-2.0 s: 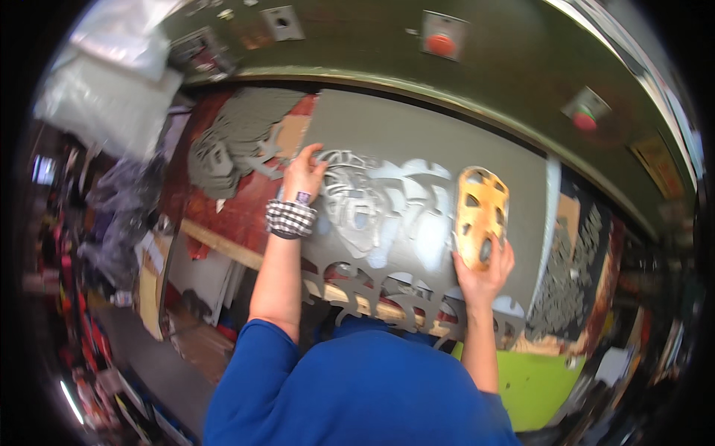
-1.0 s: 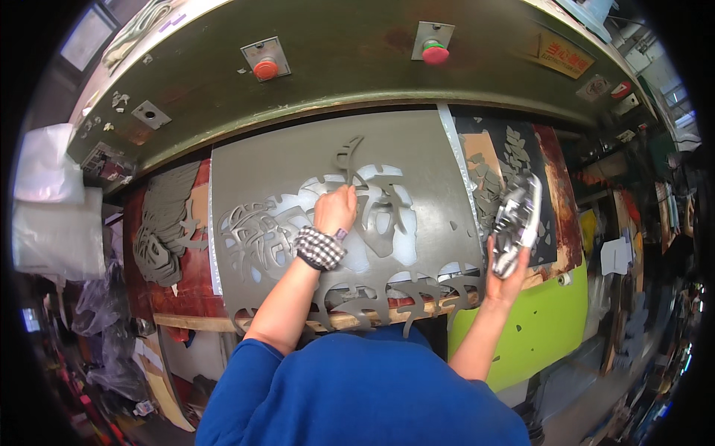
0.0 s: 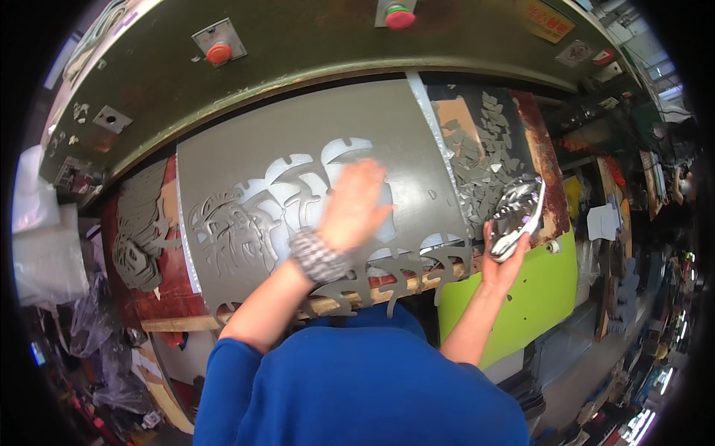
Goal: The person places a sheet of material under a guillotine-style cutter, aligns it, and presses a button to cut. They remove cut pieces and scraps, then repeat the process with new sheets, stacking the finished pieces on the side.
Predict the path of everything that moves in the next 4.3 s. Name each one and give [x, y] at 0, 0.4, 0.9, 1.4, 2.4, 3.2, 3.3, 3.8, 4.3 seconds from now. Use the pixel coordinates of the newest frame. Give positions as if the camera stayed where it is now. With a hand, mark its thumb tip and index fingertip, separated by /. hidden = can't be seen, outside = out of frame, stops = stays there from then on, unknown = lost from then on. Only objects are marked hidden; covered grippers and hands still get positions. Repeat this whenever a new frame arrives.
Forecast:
yellow cutting die: [517, 216] [479, 175] [409, 166] [420, 181] [420, 181] [445, 155] [451, 150] [512, 167] [531, 220]
large gray material sheet: [318, 195] [318, 195] [318, 195] [318, 195] [323, 217] [321, 197] stops
gray perforated cut piece: hidden hidden hidden hidden hidden hidden hidden [288, 73] [224, 228]
left hand: [385, 206]/[380, 171] [445, 317]/[445, 311] [209, 289]/[204, 278] [208, 286]/[195, 280] [196, 262]/[190, 260] [340, 169]/[335, 155] [410, 153]/[402, 161] [255, 55]/[274, 65] [179, 204]/[198, 217]
right hand: [526, 233]/[517, 219] [461, 229]/[488, 205] [412, 218]/[439, 179] [482, 152]/[497, 138] [458, 211]/[455, 214] [457, 185]/[464, 167] [464, 184]/[470, 168] [506, 204]/[523, 198] [530, 229]/[550, 225]

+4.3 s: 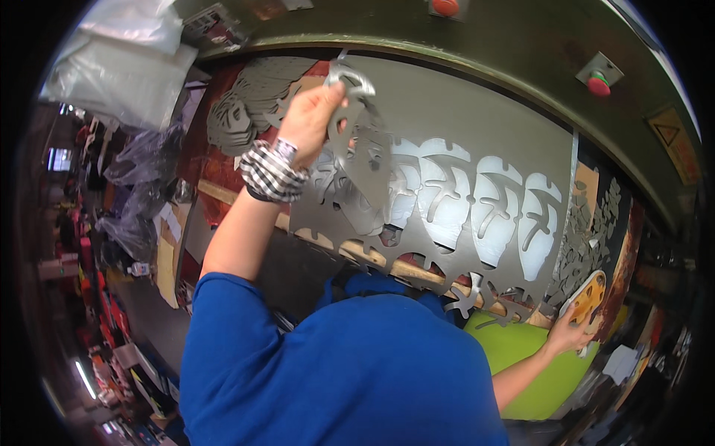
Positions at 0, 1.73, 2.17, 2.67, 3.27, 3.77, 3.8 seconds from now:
yellow cutting die: [584, 301] [567, 291] stops
large gray material sheet: [447, 184] [447, 182] [452, 176] [458, 172] [458, 176] [462, 186] [464, 184]
bunch of gray cut pieces: [346, 190] [361, 161] [355, 160] [305, 123] [202, 79] [242, 106] [242, 106]
left hand: [333, 90]/[341, 111] [341, 239]/[362, 217] [355, 229]/[369, 198] [276, 114]/[291, 113] [154, 65]/[176, 49] [207, 63]/[198, 53] [221, 65]/[208, 52]
right hand: [576, 309]/[593, 318] [387, 228]/[389, 237] [394, 211]/[402, 225] [381, 199]/[388, 222] [388, 219]/[402, 233] [401, 260]/[405, 258] [402, 263]/[406, 259]

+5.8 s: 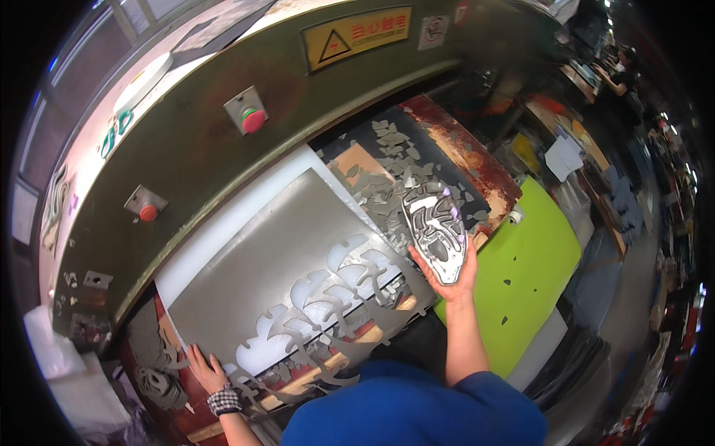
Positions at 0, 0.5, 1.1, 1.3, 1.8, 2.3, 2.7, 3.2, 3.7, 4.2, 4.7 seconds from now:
yellow cutting die: [436, 232] [392, 255] [227, 339] [232, 339] [232, 339] [232, 339] [232, 339] [237, 333] [332, 263] [278, 309] [296, 307]
large gray material sheet: [285, 273] [304, 297] [317, 288] [317, 296] [319, 320] [312, 326] [288, 336] stops
red sliding press table with white board: [184, 421] [184, 421] [184, 421] [150, 442] [184, 439] [201, 442] [206, 433] [204, 429] [204, 429] [204, 429] [205, 421]
left hand: [210, 358]/[193, 346] [246, 367]/[222, 356] [257, 363]/[227, 354] [242, 362]/[221, 352] [245, 396]/[251, 400] [244, 396]/[251, 400] [245, 402]/[246, 401] [244, 355]/[224, 343] [237, 357]/[217, 344] [233, 361]/[215, 349] [231, 398]/[233, 400]
right hand: [465, 237]/[434, 228] [443, 251]/[409, 240] [290, 344]/[256, 311] [301, 303]/[291, 260] [399, 189]/[458, 159] [448, 250]/[454, 245] [383, 252]/[386, 237] [284, 345]/[267, 296] [360, 300]/[387, 235] [322, 328]/[303, 283] [364, 209]/[418, 165]

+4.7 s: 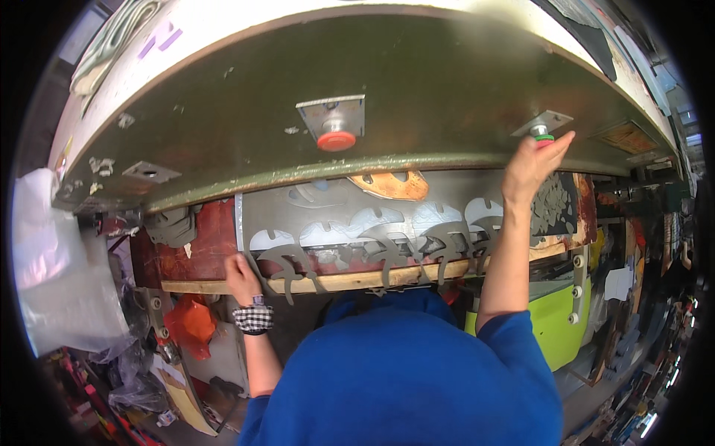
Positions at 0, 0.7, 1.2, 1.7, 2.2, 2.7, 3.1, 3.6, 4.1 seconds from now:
yellow cutting die: [391, 184] [382, 178] [376, 173] [387, 181] [497, 171] [448, 181] [464, 190] stops
large gray material sheet: [374, 217] [369, 215] [380, 220] [380, 220] [380, 220] [380, 220] [380, 220] [384, 222] [386, 242]
red sliding press table with white board: [199, 262] [188, 265] [207, 273] [207, 273] [207, 273] [207, 273] [198, 273] [187, 269] [209, 322]
gray perforated cut piece: hidden hidden hidden [379, 217] [375, 199] [375, 192] [387, 210] stops
left hand: [240, 251]/[239, 255] [239, 244]/[246, 254] [290, 210]/[280, 192] [344, 183]/[346, 192] [351, 190]/[340, 172] [345, 205]/[347, 180] [246, 258]/[236, 252] [242, 247]/[244, 250] [238, 273]/[243, 279]
right hand: [517, 135]/[564, 136] [514, 223]/[519, 223] [406, 219]/[421, 174] [407, 219]/[423, 171] [489, 214]/[522, 178] [471, 226]/[488, 172] [535, 164]/[574, 160] [517, 214]/[537, 212] [521, 250]/[529, 247]

